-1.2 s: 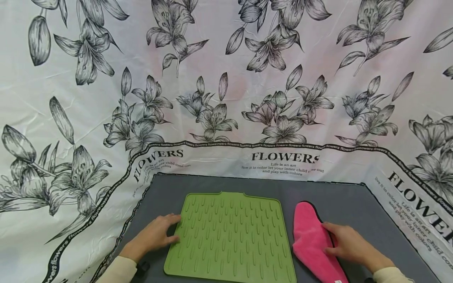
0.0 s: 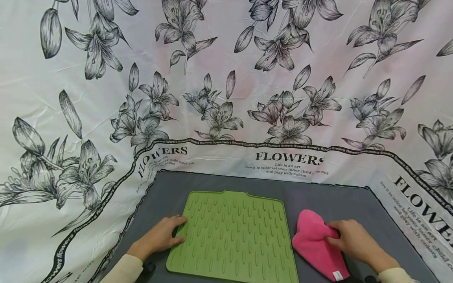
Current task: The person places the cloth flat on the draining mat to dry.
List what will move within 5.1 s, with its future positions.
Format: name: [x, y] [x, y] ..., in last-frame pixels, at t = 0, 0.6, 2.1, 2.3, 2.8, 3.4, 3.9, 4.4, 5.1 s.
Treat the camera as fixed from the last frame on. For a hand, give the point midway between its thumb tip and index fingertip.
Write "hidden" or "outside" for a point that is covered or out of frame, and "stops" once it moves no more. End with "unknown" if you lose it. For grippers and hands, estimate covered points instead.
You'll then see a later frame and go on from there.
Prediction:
pink cloth with black trim: [316, 244] [303, 220] [243, 221] [238, 228] stops
left hand: [191, 229] [191, 228] [191, 227] [190, 228] [191, 228] [198, 212] [211, 206] [223, 206] [232, 219]
right hand: [328, 237] [318, 213] [253, 207] [251, 205] [256, 207] [260, 207] [261, 213] [261, 225] [257, 237]

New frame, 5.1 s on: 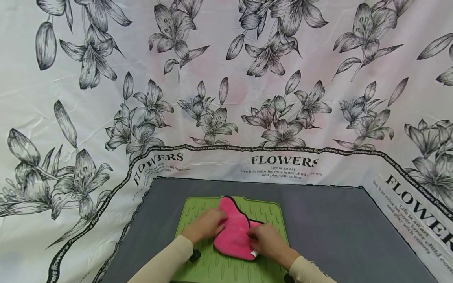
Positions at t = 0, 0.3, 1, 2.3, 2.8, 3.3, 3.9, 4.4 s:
pink cloth with black trim: [236, 232] [235, 232] [233, 229] [229, 227] [227, 227] [231, 222] [235, 232] [235, 231]
left hand: [229, 223] [228, 224] [214, 218] [205, 231] [207, 229] [202, 217] [204, 210] [209, 218]
right hand: [254, 240] [254, 238] [258, 219] [257, 230] [255, 231] [264, 216] [261, 211] [261, 217]

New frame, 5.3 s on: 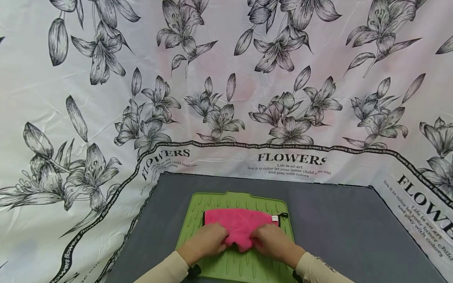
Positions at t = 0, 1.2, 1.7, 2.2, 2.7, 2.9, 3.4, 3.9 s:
pink cloth with black trim: [240, 226] [232, 244] [232, 243] [232, 244] [234, 244] [236, 245] [233, 232] [234, 219]
left hand: [228, 245] [217, 218] [214, 215] [219, 217] [216, 218] [213, 220] [212, 206] [214, 209]
right hand: [258, 242] [268, 222] [265, 218] [250, 216] [265, 221] [270, 225] [268, 209] [267, 206]

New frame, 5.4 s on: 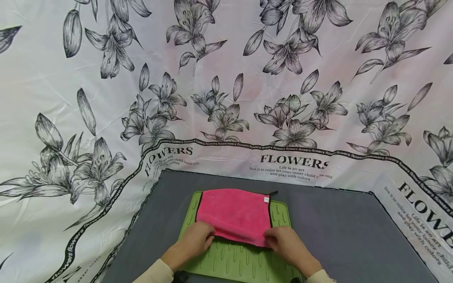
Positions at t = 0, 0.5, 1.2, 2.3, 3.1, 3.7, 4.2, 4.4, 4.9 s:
pink cloth with black trim: [235, 215] [237, 222] [237, 235] stops
left hand: [216, 238] [209, 245] [208, 239] [208, 263] [211, 205] [217, 196] stops
right hand: [267, 241] [274, 251] [272, 249] [274, 268] [280, 221] [271, 210] stops

